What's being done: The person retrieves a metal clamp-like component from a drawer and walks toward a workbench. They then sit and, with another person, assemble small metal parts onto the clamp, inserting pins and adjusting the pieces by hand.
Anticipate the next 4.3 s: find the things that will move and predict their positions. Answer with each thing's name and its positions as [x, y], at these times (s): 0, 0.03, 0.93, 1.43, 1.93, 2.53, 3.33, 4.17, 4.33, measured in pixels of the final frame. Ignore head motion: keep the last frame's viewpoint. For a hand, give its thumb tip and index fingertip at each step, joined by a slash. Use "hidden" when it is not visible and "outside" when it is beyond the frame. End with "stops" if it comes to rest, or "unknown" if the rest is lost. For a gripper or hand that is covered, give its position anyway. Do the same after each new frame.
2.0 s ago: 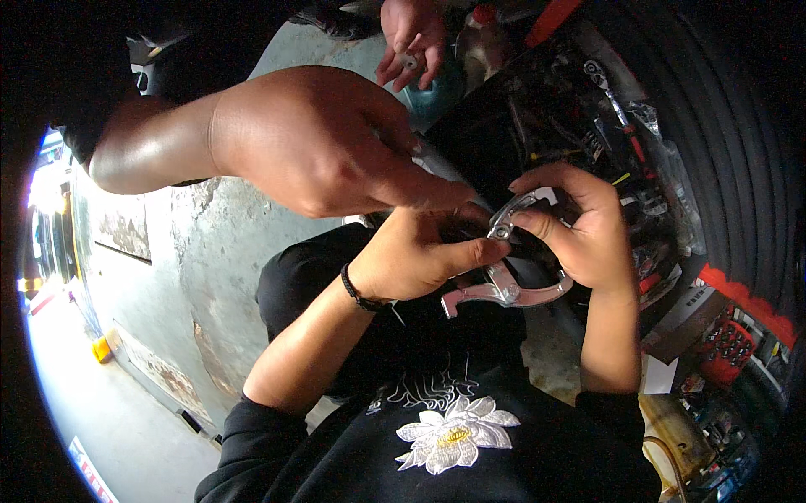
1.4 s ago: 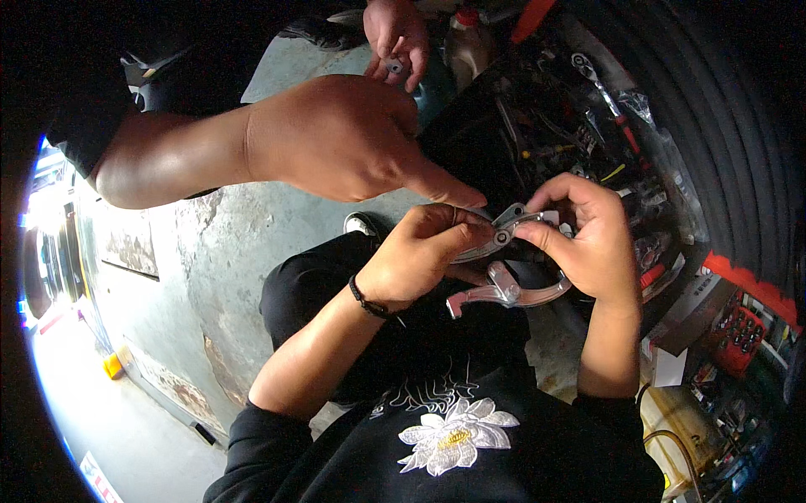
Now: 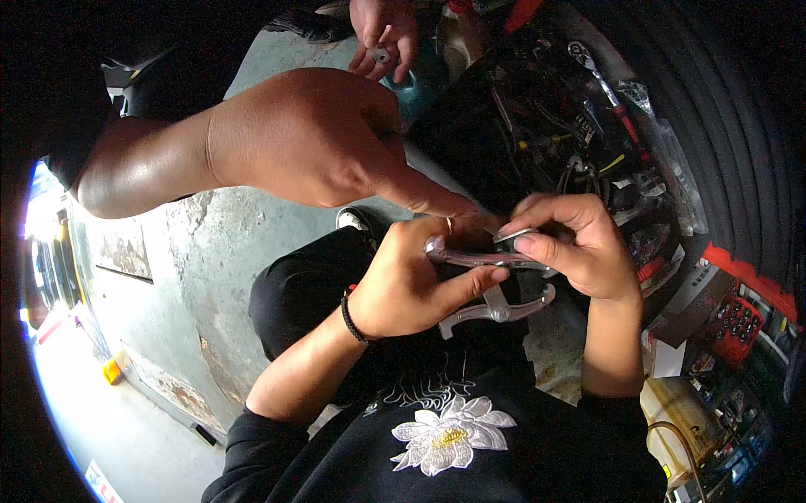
metal gear puller body with attached jaw: [497, 302] [497, 303] [503, 319] [503, 322] [503, 326] [503, 326] [494, 318] [488, 259] [488, 248]
curved silver puller jaw arm: [494, 259] [493, 259] [495, 292] [492, 297] [485, 312] [481, 299] [483, 273] [480, 207] [479, 199]
bolt with flat metal link plate: [509, 235] [511, 236] [522, 246] [530, 254] [514, 262] [506, 265] [502, 240] [587, 196] [583, 189]
left hand: [513, 270]/[503, 222] [513, 264]/[500, 213] [489, 308]/[463, 272] [495, 318]/[466, 275] [492, 322]/[471, 292] [480, 313]/[474, 221] [484, 291]/[468, 236] [464, 212]/[470, 196] [458, 205]/[464, 195]
right hand: [524, 247]/[512, 237] [523, 246]/[512, 236] [536, 246]/[543, 242] [542, 265]/[557, 251] [528, 269]/[544, 261] [520, 278]/[536, 263] [511, 246]/[530, 236] [601, 195]/[596, 184] [594, 188]/[587, 175]

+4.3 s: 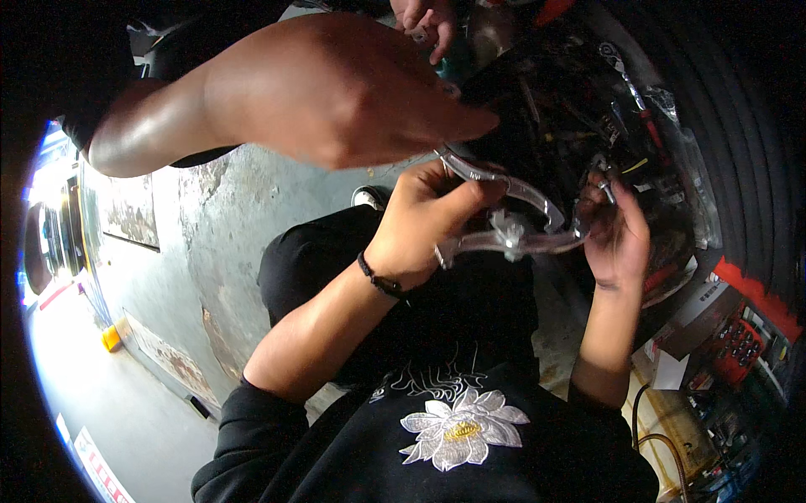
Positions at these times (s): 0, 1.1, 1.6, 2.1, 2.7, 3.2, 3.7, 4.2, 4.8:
metal gear puller body with attached jaw: [509, 234] [589, 112] [600, 139] [585, 133] [562, 104] [573, 158] [562, 178] [559, 204] [561, 217]
curved silver puller jaw arm: [504, 184] [582, 96] [578, 101] [590, 108] [552, 96] [550, 99] [554, 123] [559, 149] [575, 74]
bolt with flat metal link plate: [606, 186] [697, 171] [664, 191] [642, 223] [644, 187] [659, 191] [653, 182] [639, 177] [632, 161]
left hand: [482, 188]/[489, 179] [563, 96]/[580, 101] [579, 117]/[577, 106] [541, 95]/[568, 110] [541, 90]/[568, 103] [512, 103]/[535, 117] [560, 140]/[562, 130] [551, 159]/[554, 147] [548, 175]/[549, 144]
right hand: [616, 186]/[610, 173] [688, 116]/[662, 97] [674, 192]/[666, 171] [643, 200]/[633, 181] [649, 196]/[639, 166] [659, 199]/[663, 165] [659, 191]/[655, 162] [648, 171]/[630, 161] [642, 159]/[629, 146]

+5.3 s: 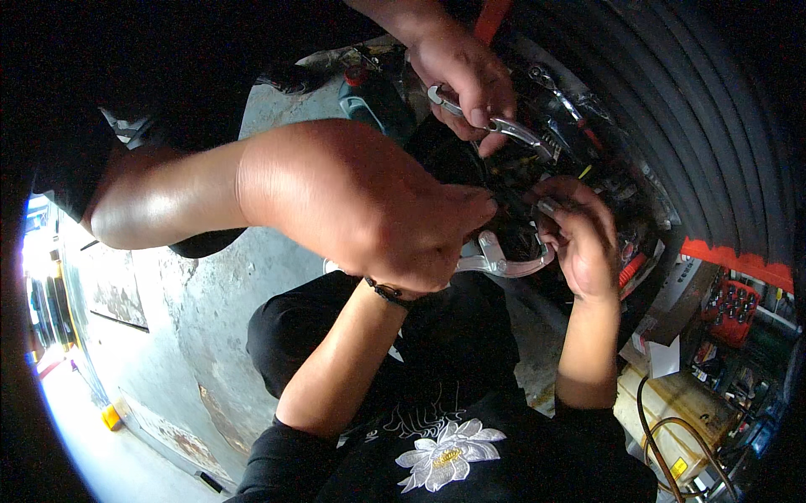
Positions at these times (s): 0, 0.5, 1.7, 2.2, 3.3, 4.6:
metal gear puller body with attached jaw: [494, 257] [505, 290] [495, 240] hidden [444, 267] [440, 279]
curved silver puller jaw arm: [494, 123] [494, 123] [494, 123] [494, 123] [469, 202] [471, 203]
bolt with flat metal link plate: [544, 206] [545, 209] [488, 194] hidden hidden hidden
left hand: [434, 229]/[453, 237] [466, 232]/[478, 244] [493, 237]/[499, 249] [428, 189]/[435, 181] [381, 262]/[378, 243] [441, 203]/[449, 206]
right hand: [556, 205]/[543, 186] [536, 213]/[527, 192] [501, 189]/[507, 154] [546, 235]/[540, 194] [511, 197]/[511, 187] [497, 204]/[503, 197]

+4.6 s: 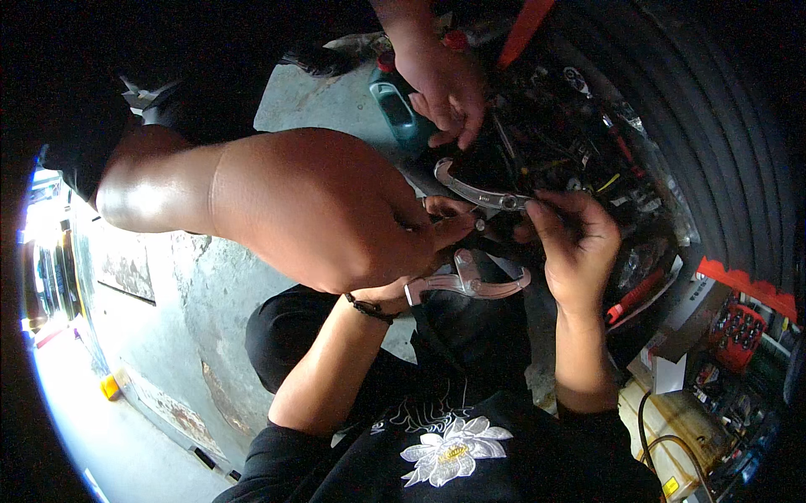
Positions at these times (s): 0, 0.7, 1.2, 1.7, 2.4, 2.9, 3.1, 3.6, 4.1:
metal gear puller body with attached jaw: [469, 277] [451, 282] [455, 278] [469, 292] [451, 286] [467, 296] [469, 295] [453, 300] [451, 299]
curved silver puller jaw arm: [501, 201] [487, 210] [483, 195] [478, 197] [474, 191] [463, 200] [469, 197] [462, 210] [462, 210]
left hand: [476, 199]/[483, 202] [460, 209]/[467, 207] [432, 172]/[454, 169] [435, 224]/[460, 231] [431, 219]/[451, 228] [439, 220]/[455, 229] [446, 217]/[461, 226] [476, 197]/[488, 206] [446, 204]/[458, 212]
right hand: [531, 205]/[537, 198] [506, 208]/[501, 200] [496, 194]/[489, 202] [493, 191]/[486, 208] [493, 197]/[480, 197] [480, 203]/[479, 196] [484, 209]/[488, 185] [563, 145]/[564, 144] [539, 118]/[542, 112]

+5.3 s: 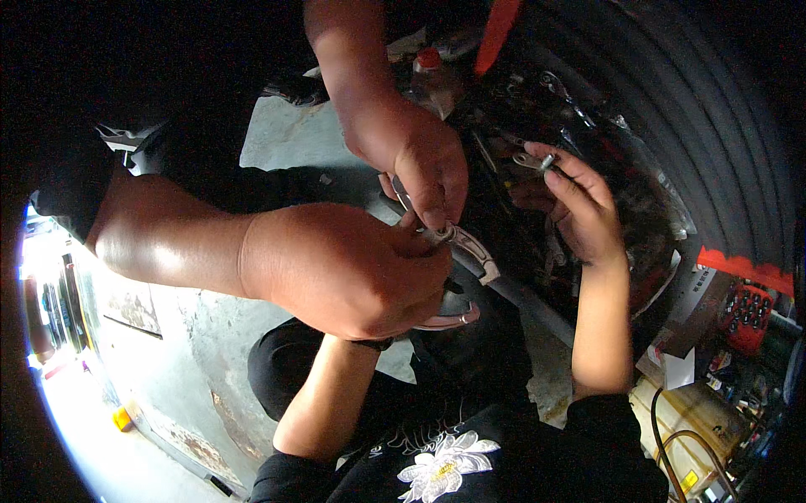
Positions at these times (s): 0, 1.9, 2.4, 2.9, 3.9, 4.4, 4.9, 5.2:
metal gear puller body with attached jaw: [441, 319] [450, 302] [432, 292] [439, 304] [451, 317] [450, 319] [449, 314] [452, 311]
curved silver puller jaw arm: [446, 231] [446, 231] [446, 231] [446, 231] [446, 231] [446, 231] [446, 231] [462, 228]
left hand: [433, 230]/[444, 231] [419, 217]/[429, 204] [430, 229]/[437, 215] [433, 233]/[436, 221] [440, 234]/[438, 220] [435, 236]/[431, 222] [432, 235]/[426, 221] [432, 235]/[425, 221]
right hand: [549, 172]/[528, 145] [572, 130]/[572, 121] [508, 218]/[490, 197] [483, 223]/[456, 207] [476, 231]/[454, 212] [475, 226]/[451, 211] [487, 213]/[455, 206] [470, 227]/[456, 214]

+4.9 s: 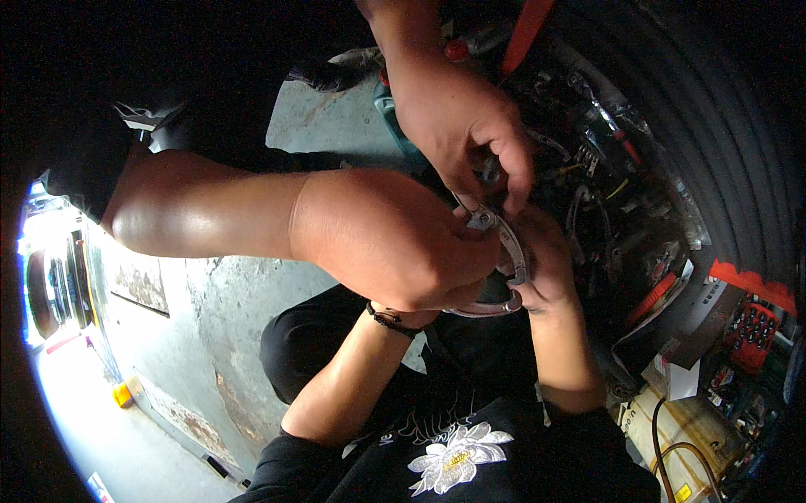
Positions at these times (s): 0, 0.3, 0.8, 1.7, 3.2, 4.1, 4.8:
metal gear puller body with attached jaw: [469, 308] [473, 306] [483, 309] [465, 305] [456, 237] [468, 217] [482, 208]
curved silver puller jaw arm: [487, 220] [488, 224] [486, 228] [476, 237] [499, 178] [508, 157] [516, 149]
left hand: [456, 228]/[450, 214] [456, 228]/[449, 213] [456, 233]/[447, 217] [482, 256]/[476, 250] [489, 185]/[485, 183] [502, 174]/[503, 175] [512, 164]/[511, 170]
right hand: [516, 210]/[483, 200] [500, 223]/[486, 209] [483, 218]/[486, 204] [491, 228]/[477, 217] [575, 154]/[574, 142] [562, 154]/[563, 144] [551, 151]/[551, 139]

